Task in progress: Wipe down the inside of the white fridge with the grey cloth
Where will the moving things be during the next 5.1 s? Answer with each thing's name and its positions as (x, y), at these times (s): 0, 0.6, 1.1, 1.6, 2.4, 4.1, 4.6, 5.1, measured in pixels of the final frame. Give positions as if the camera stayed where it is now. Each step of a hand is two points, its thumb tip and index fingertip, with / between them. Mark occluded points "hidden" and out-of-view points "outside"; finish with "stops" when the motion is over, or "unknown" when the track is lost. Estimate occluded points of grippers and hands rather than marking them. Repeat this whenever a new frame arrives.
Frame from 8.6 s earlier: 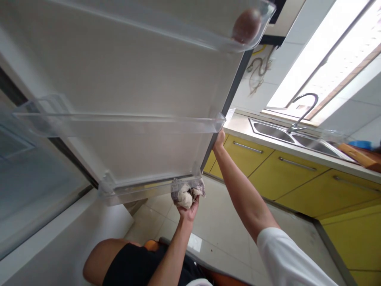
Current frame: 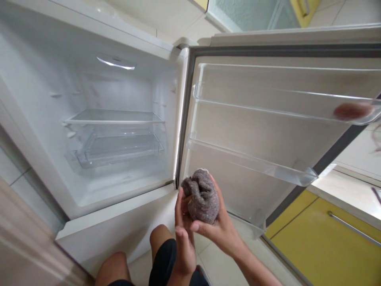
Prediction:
grey cloth: (201, 196) (286, 202) (248, 177) (193, 166) (190, 131) (317, 190) (246, 175) (179, 161)
white fridge door: (253, 135) (253, 135) (256, 135) (260, 138) (257, 141) (246, 138) (250, 142) (249, 145)
left hand: (173, 227)/(181, 192) (194, 201)/(196, 189) (202, 203)/(210, 199) (200, 208)/(206, 196) (207, 205)/(207, 198) (207, 204)/(205, 194) (203, 206)/(207, 195) unknown
right hand: (190, 230)/(209, 178) (291, 198)/(300, 197) (256, 177)/(258, 174) (193, 164)/(199, 159) (189, 141)/(188, 123) (304, 195)/(314, 185) unknown

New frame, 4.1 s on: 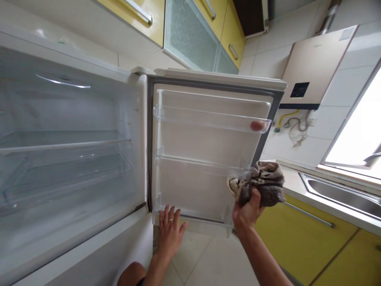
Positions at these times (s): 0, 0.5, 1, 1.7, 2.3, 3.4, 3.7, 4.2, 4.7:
grey cloth: (260, 184) (208, 183) (143, 182) (159, 155) (212, 159) (165, 147) (195, 151) (238, 156) (240, 189)
white fridge door: (207, 149) (212, 152) (211, 155) (210, 158) (211, 158) (210, 158) (208, 160) (206, 160) (209, 163)

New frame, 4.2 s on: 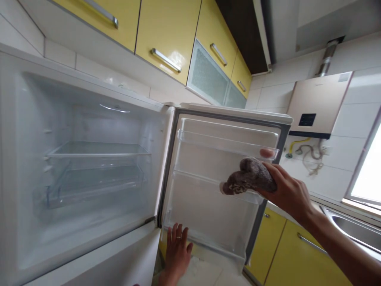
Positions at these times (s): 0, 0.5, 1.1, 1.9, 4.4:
grey cloth: (248, 177) (251, 206) (240, 183) (178, 155) (210, 133)
white fridge door: (217, 179) (220, 182) (223, 183) (223, 183) hidden
left hand: (187, 241)/(187, 229) (188, 239)/(184, 235) (193, 223)/(194, 220) (198, 267)/(197, 239) (215, 139)/(211, 130)
right hand: (255, 183)/(257, 164) (261, 200)/(257, 183) (251, 175)/(245, 170) (188, 147)/(181, 146) unknown

